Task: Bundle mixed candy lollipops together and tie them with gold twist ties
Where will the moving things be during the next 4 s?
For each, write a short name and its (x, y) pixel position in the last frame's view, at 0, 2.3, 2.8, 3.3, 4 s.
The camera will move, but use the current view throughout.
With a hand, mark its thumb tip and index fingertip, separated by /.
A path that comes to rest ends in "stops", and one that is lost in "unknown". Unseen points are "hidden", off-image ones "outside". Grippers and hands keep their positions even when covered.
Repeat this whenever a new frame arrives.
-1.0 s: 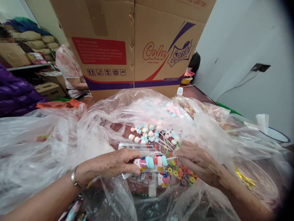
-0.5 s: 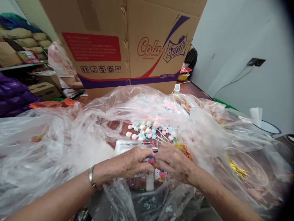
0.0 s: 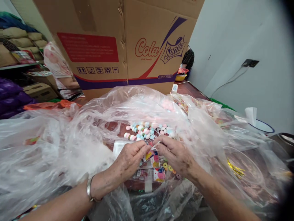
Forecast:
pastel candy lollipop in printed wrapper: (147, 157) (148, 158) (148, 159) (157, 172) (148, 168)
left hand: (150, 146)/(145, 157) (151, 158)/(146, 166) (151, 158)/(147, 166) (163, 163)/(158, 168) (158, 156)/(152, 161)
right hand: (156, 146)/(155, 150) (234, 160)/(233, 164) (233, 155)/(230, 158) unknown

